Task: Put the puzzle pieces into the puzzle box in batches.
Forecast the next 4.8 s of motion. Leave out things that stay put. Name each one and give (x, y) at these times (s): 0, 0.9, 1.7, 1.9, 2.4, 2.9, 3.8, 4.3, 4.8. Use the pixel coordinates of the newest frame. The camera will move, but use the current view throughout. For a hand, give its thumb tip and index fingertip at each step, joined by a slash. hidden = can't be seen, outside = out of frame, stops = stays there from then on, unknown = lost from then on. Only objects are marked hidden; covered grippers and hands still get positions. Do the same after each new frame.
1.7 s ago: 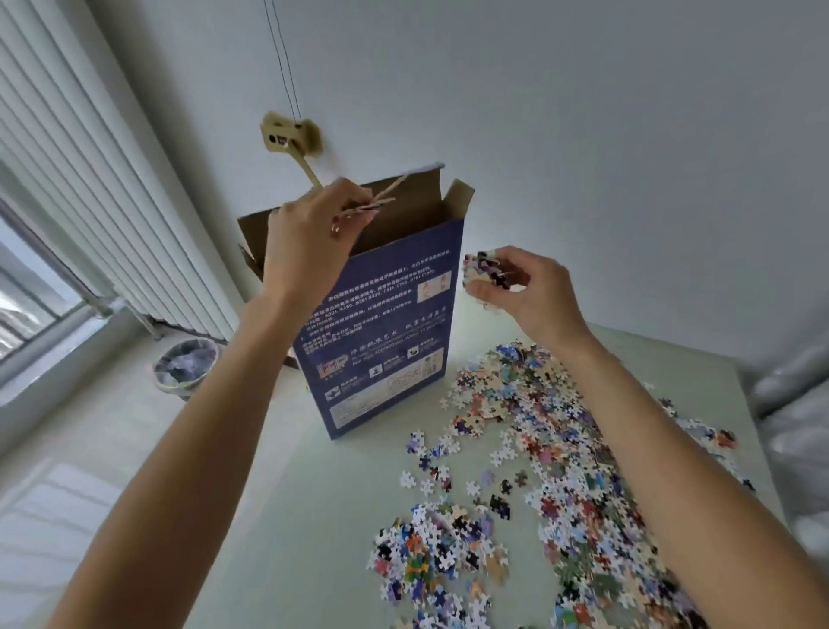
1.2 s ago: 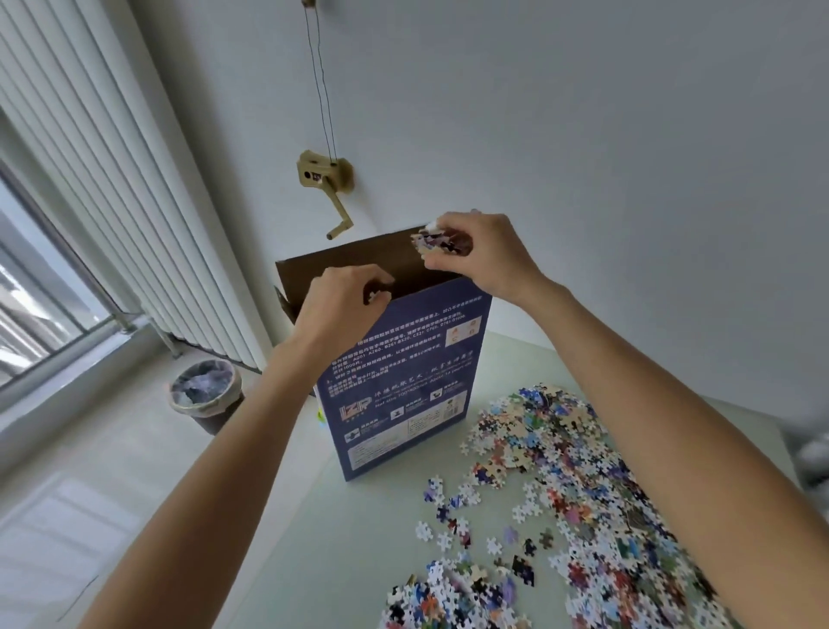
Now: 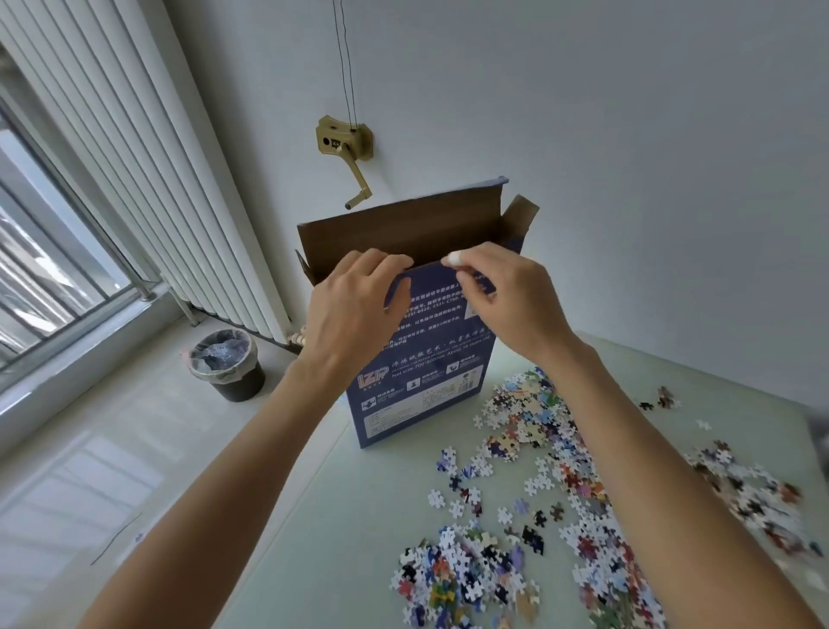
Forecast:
handful of puzzle pieces: hidden hidden hidden hidden hidden (455, 584) (451, 578) (440, 585) (447, 489)
handful of puzzle pieces: hidden hidden hidden hidden hidden (485, 601) (488, 597) (527, 616) (592, 549)
left hand: (406, 277)/(406, 259) outside (453, 609)/(436, 532) (462, 615)/(433, 512) (461, 623)/(462, 542) (459, 614)/(465, 552) (457, 589)/(463, 553) (448, 592)/(449, 579) (456, 498)/(466, 470)
right hand: (456, 275)/(450, 257) outside outside/(500, 542) outside/(485, 551) (476, 617)/(498, 566) (484, 617)/(495, 574) (470, 609)/(493, 587) (506, 619)/(518, 588) (566, 556)/(575, 521)

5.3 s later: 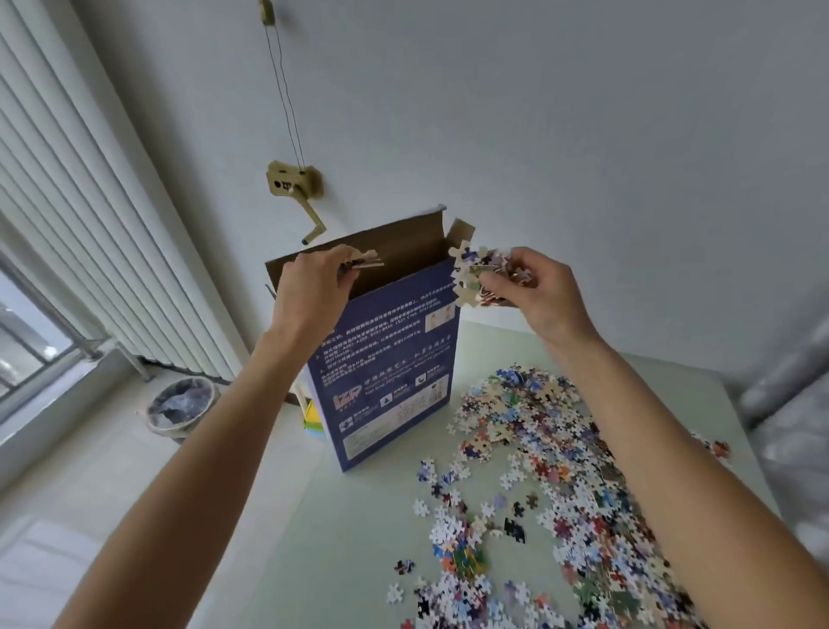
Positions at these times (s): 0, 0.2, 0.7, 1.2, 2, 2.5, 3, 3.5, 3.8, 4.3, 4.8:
handful of puzzle pieces: (484, 275) (439, 235) (385, 261) hidden hidden hidden hidden hidden hidden hidden hidden
left hand: (353, 265)/(356, 245) (355, 277)/(355, 264) (362, 290)/(367, 282) (361, 291)/(365, 282) (362, 295)/(360, 280) (424, 433)/(433, 419) outside/(426, 577) outside/(513, 625) outside (514, 616)/(532, 586) (441, 583)/(398, 526)
right hand: (480, 276)/(485, 271) (434, 236)/(443, 226) (381, 265)/(374, 256) (393, 257)/(378, 250) (369, 264)/(372, 259) (482, 470)/(476, 456) outside outside outside/(554, 600) outside/(536, 613) (519, 567)/(547, 512)

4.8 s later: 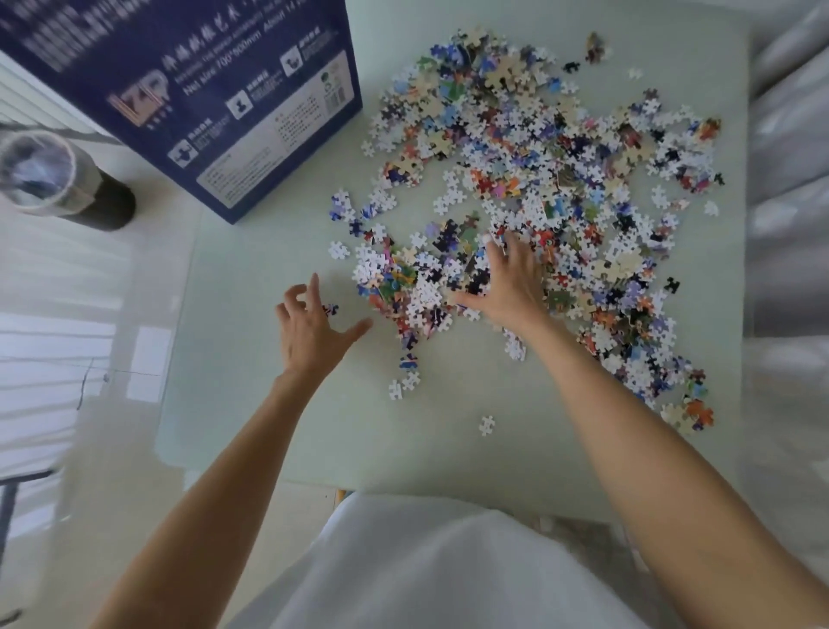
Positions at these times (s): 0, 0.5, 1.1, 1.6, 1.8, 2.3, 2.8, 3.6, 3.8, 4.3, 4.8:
handful of puzzle pieces: hidden hidden (393, 277) (383, 275) (382, 277) (376, 274) (261, 44) hidden hidden hidden hidden
handful of puzzle pieces: hidden hidden (436, 284) (457, 280) (458, 280) (461, 275) (472, 150) outside outside hidden hidden
left hand: (369, 320)/(313, 275) (423, 309)/(409, 244) (402, 284)/(400, 260) (392, 282)/(393, 258) (388, 281)/(388, 260) (383, 274)/(388, 258) (263, 53)/(281, 1) outside outside outside outside
right hand: (451, 293)/(487, 234) (418, 318)/(451, 247) (420, 302)/(440, 261) (444, 287)/(452, 264) (446, 284)/(456, 261) (450, 277)/(452, 257) (448, 161)/(451, 127) outside outside outside outside

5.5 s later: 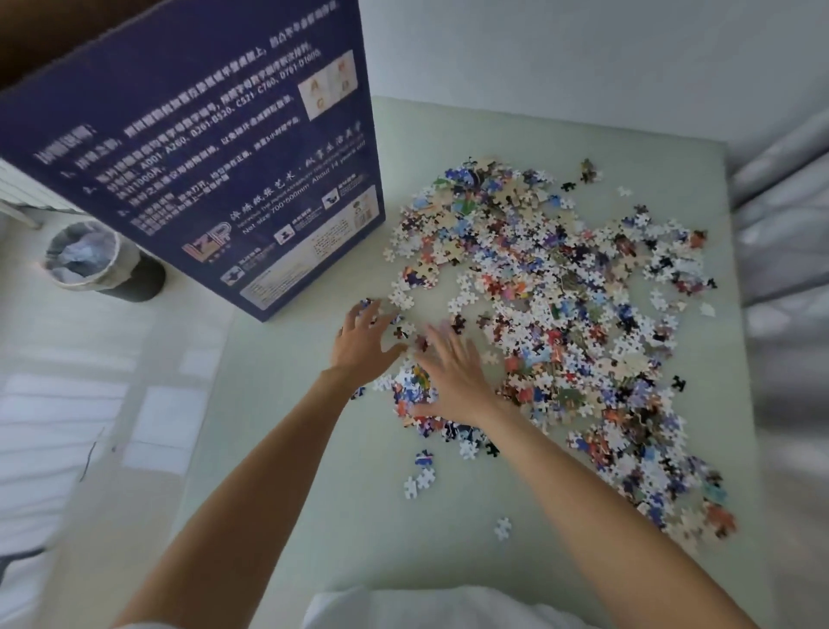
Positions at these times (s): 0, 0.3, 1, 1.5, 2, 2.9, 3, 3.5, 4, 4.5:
handful of puzzle pieces: hidden hidden hidden (439, 387) (432, 383) (414, 366) (414, 363) (389, 323) outside outside
handful of puzzle pieces: hidden hidden hidden (468, 390) (458, 379) (485, 361) (485, 359) (496, 344) outside outside
left hand: (403, 341)/(395, 305) (434, 411)/(429, 347) (448, 438)/(428, 351) (445, 407)/(443, 351) (436, 400)/(435, 361) (420, 369)/(415, 354) (422, 367)/(417, 353) (397, 332)/(389, 310) outside outside
right hand: (408, 408)/(409, 344) (445, 418)/(450, 365) (454, 431)/(485, 364) (454, 411)/(476, 358) (451, 394)/(456, 354) (477, 366)/(484, 343) (477, 363)/(484, 341) (472, 355)/(480, 329) (367, 17)/outside outside

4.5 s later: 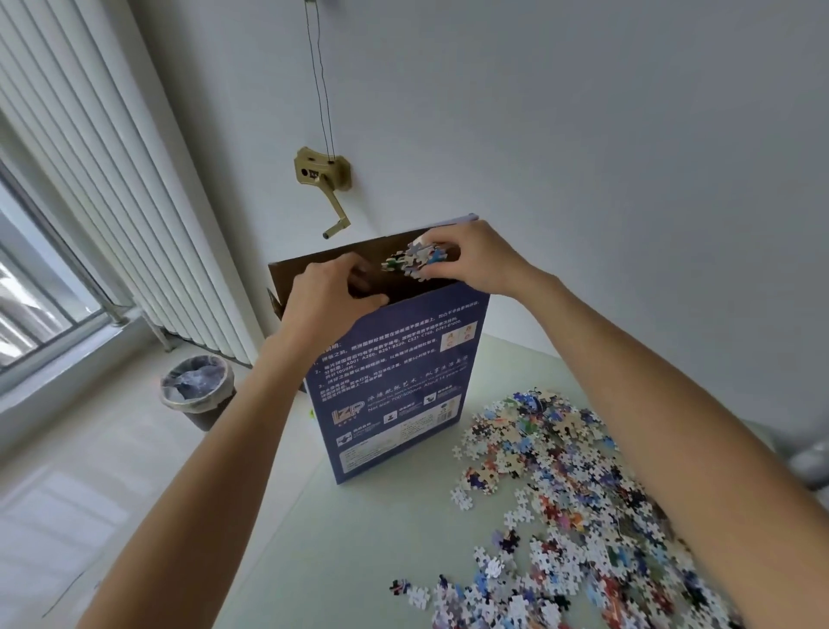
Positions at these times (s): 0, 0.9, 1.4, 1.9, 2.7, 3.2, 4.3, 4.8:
handful of puzzle pieces: hidden hidden hidden hidden hidden (478, 544) (475, 547) (454, 514)
left hand: (386, 293)/(371, 268) (376, 306)/(380, 298) (373, 307)/(378, 294) (476, 451)/(483, 438) (496, 506)/(490, 450) (486, 568)/(486, 512) (481, 549)/(481, 532) (466, 524)/(472, 504)
right hand: (417, 269)/(416, 247) (387, 277)/(396, 267) (395, 269)/(404, 263) (541, 509)/(543, 501) (500, 488)/(503, 449) (511, 556)/(519, 525) (487, 564)/(504, 538) (518, 568)/(530, 546)

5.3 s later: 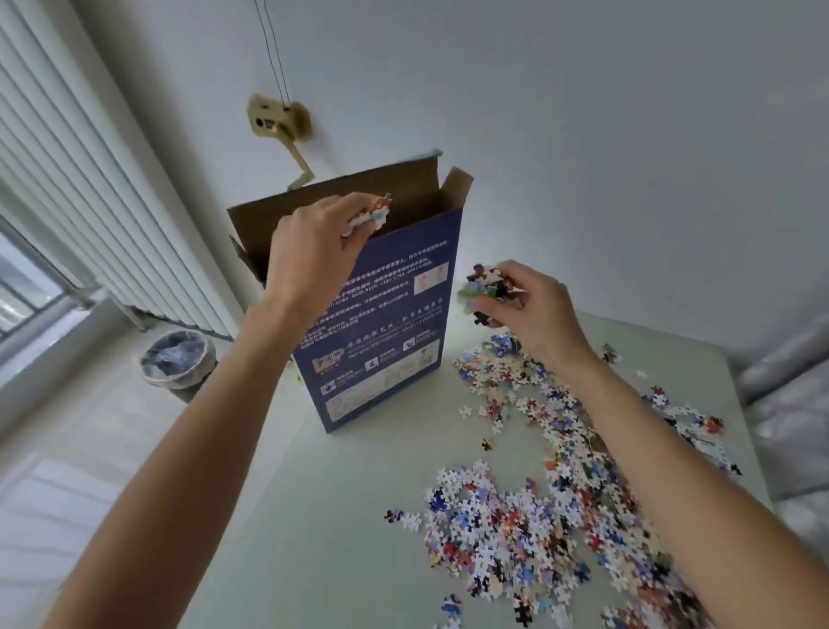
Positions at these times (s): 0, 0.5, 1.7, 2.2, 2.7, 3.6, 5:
handful of puzzle pieces: (488, 288) (383, 194) hidden hidden hidden hidden hidden
handful of puzzle pieces: hidden hidden hidden hidden (458, 525) (454, 509) (361, 198)
handful of puzzle pieces: hidden hidden hidden hidden (482, 531) (492, 512) (488, 291)
left hand: (372, 218)/(376, 192) (346, 226)/(349, 214) (398, 429)/(397, 406) (460, 543)/(438, 466) (462, 563)/(458, 491) (450, 509)/(455, 493) (359, 204)/(356, 187)
right hand: (469, 301)/(474, 284) (373, 207)/(370, 190) (487, 452)/(488, 428) (486, 556)/(516, 510) (464, 578)/(487, 492) (489, 520)/(496, 490) (465, 310)/(471, 287)

